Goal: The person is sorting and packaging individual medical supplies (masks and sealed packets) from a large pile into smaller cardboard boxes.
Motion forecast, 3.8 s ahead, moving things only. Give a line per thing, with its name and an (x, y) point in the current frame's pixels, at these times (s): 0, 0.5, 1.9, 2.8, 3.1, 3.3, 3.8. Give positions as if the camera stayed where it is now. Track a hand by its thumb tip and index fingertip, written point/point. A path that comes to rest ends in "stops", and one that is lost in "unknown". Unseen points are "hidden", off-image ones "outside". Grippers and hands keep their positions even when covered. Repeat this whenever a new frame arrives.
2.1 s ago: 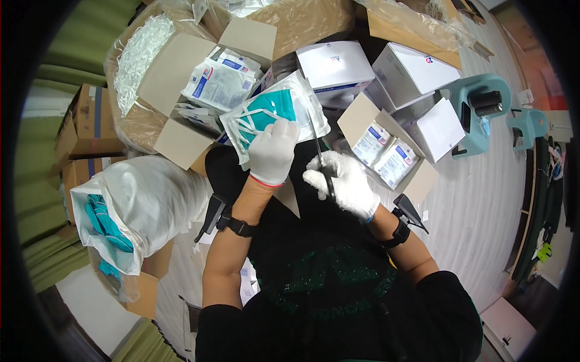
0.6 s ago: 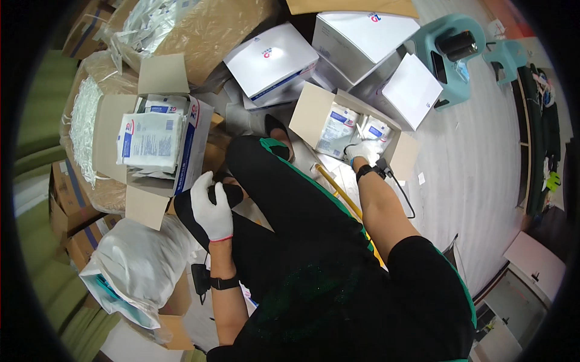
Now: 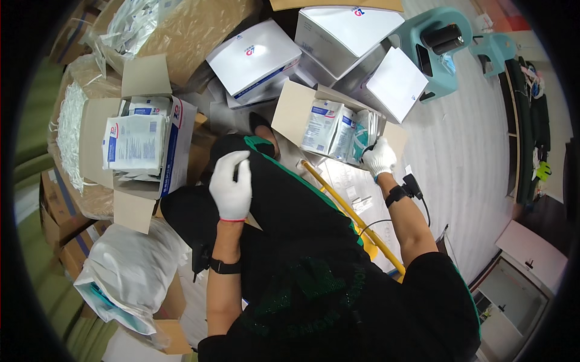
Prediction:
black-handled scissors: (370, 145) (364, 178) (284, 236) (311, 217) (309, 223) (307, 221) (302, 227)
stack of sealed mask packets: (362, 133) (326, 160) (235, 210) (260, 218) (255, 217) (253, 216) (254, 236)
left hand: (244, 162)/(245, 155) (308, 160)/(308, 134) (217, 212)/(212, 185) (259, 213)/(262, 182) (253, 207)/(261, 180) (254, 203)/(264, 180) (246, 222)/(265, 184)
right hand: (372, 148)/(376, 146) (345, 185)/(352, 171) (296, 257)/(287, 229) (314, 242)/(310, 220) (310, 248)/(310, 229) (307, 245)/(308, 229) (302, 251)/(312, 240)

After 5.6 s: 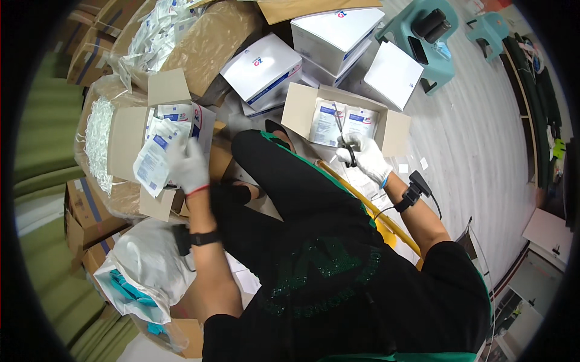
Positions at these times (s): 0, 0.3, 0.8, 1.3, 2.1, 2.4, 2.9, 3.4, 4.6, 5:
black-handled scissors: (343, 138) (340, 136) (347, 129) (361, 125) (347, 139) (327, 144) (312, 162) (318, 171) (336, 121) (347, 130)
stack of sealed mask packets: (360, 123) (360, 123) (360, 123) (358, 121) (306, 136) (270, 146) (269, 160) (236, 179) (157, 155) (160, 147)
left hand: (193, 136)/(187, 132) (295, 153)/(293, 150) (293, 152)/(294, 150) (294, 149)/(295, 147) (296, 125)/(298, 117) (253, 138)/(259, 125) (256, 155)/(257, 140) (217, 160)/(224, 147) (174, 160)/(166, 147) (175, 151)/(167, 138)
right hand: (337, 151)/(344, 145) (340, 143)/(340, 135) (340, 140)/(363, 134) (358, 137)/(364, 133) (333, 153)/(333, 141) (326, 183)/(323, 140) (317, 192)/(316, 157) (323, 200)/(323, 173) (322, 128)/(329, 125) (339, 128)/(339, 124)

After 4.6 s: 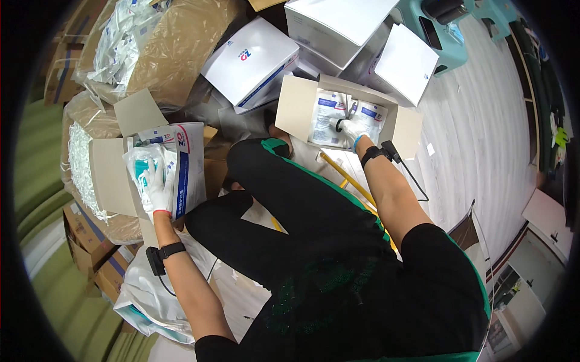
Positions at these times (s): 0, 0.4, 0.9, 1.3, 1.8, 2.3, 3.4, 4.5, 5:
black-handled scissors: (346, 115) (359, 127) (373, 172) (364, 177) (351, 185) (333, 211) (328, 212) (373, 131) (356, 117)
stack of sealed mask packets: (331, 118) (343, 121) (343, 168) (340, 170) (285, 171) (261, 211) (252, 213) (163, 162) (158, 164)
left hand: (170, 173)/(159, 160) (170, 167)/(158, 152) (307, 162)/(317, 151) (326, 188)/(324, 158) (267, 182)/(265, 168) (245, 207)/(250, 195) (234, 202)/(249, 197) (184, 152)/(172, 134) (193, 205)/(182, 194)
right hand: (332, 123)/(338, 118) (351, 125)/(351, 119) (360, 175)/(339, 153) (342, 170)/(336, 143) (348, 228)/(347, 179) (337, 241)/(335, 214) (333, 243)/(321, 209) (370, 133)/(377, 138) (350, 129)/(368, 124)

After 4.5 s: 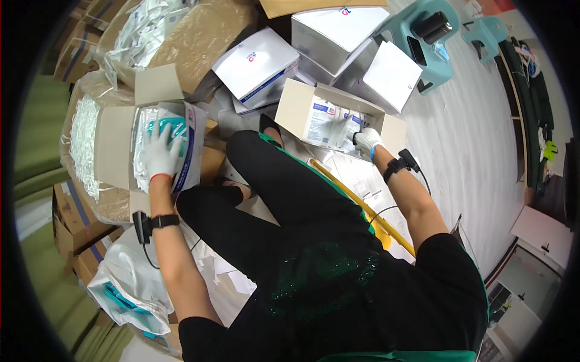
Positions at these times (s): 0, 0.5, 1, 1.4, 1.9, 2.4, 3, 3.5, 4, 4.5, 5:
black-handled scissors: (356, 136) (341, 126) (353, 132) (362, 158) (324, 128) (314, 130) (312, 130) (312, 126) (309, 128) (295, 152) (301, 173)
stack of sealed mask packets: hidden (348, 123) (348, 125) (324, 153) (274, 165) (276, 168) (265, 163) (266, 169) (277, 184) (273, 203) (279, 212)
left hand: (183, 137)/(175, 119) (187, 178)/(179, 166) (246, 153)/(245, 142) (307, 146)/(296, 123) (270, 177)/(236, 139) (270, 179)/(241, 143) (260, 167)/(232, 141) (257, 167)/(245, 156) (277, 178)/(258, 145) (252, 180)/(254, 149) (268, 182)/(269, 170)
right hand: (353, 137)/(360, 142) (335, 136)/(352, 133) (355, 142)/(358, 136) (341, 167)/(331, 140) (308, 157)/(310, 124) (302, 152)/(299, 116) (300, 153)/(305, 135) (297, 144)/(302, 127) (300, 143)/(304, 131) (289, 171)/(292, 158) (296, 196)/(297, 183)

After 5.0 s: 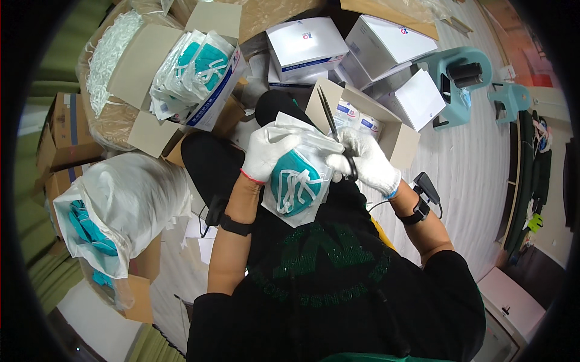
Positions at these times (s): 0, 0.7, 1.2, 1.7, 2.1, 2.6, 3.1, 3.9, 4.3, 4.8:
black-handled scissors: (337, 140) (348, 163) (333, 172) (332, 179) (333, 175) (335, 167) (342, 156) (351, 154) (359, 154) (336, 148)
stack of sealed mask packets: (299, 174) (279, 167) (282, 165) (270, 178) (218, 127) (201, 77) (166, 72) (183, 70) (175, 72) (187, 61)
left hand: (297, 142)/(300, 133) (252, 119)/(264, 117) (276, 117)/(278, 108) (282, 127)/(287, 130) (191, 86)/(198, 77) (191, 43)/(188, 42) (151, 29)/(151, 35) (206, 79)/(202, 60) (213, 68)/(216, 59) (333, 130)/(330, 128)
right hand: (328, 160)/(328, 150) (348, 205)/(350, 168) (332, 205)/(336, 179) (333, 203)/(334, 185) (333, 205)/(334, 180) (329, 193)/(330, 170) (332, 174)/(338, 161) (340, 168)/(351, 160) (349, 169)/(359, 162) (326, 166)/(336, 151)

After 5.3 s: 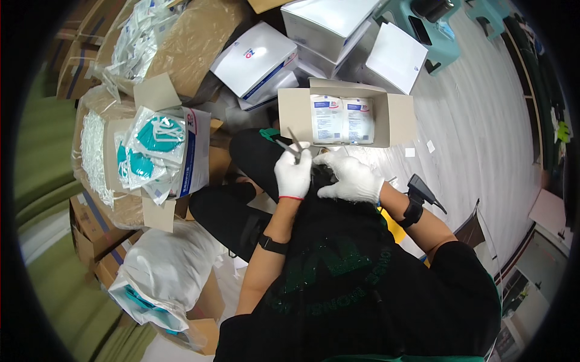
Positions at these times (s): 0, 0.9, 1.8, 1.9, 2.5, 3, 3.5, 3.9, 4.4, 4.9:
black-handled scissors: (302, 156) (295, 162) (297, 161) (304, 156) (300, 158) (250, 193) (201, 232) (177, 250) (237, 220) (203, 283)
stack of sealed mask packets: (328, 119) (322, 126) (327, 130) (338, 127) (334, 123) (325, 111) (255, 149) (263, 182) (268, 183) (242, 176)
single teal mask packet: hidden hidden hidden hidden hidden hidden hidden (199, 228) (209, 202) (175, 255)
left hand: (306, 151)/(306, 145) (295, 153)/(302, 151) (299, 150)/(306, 147) (303, 146)/(312, 145) (297, 148)/(304, 144) (243, 169)/(249, 179) (183, 224)/(191, 230) (155, 243)/(165, 252) (216, 197)/(220, 203) (180, 264)/(183, 258)
right hand: (320, 189)/(320, 164) (325, 119)/(331, 107) (324, 123)/(328, 113) (328, 117)/(330, 115) (325, 119)/(324, 106) (357, 81)/(354, 71) (270, 115)/(268, 113) (269, 154)/(273, 152) (276, 154)/(276, 150) (259, 154)/(266, 148)

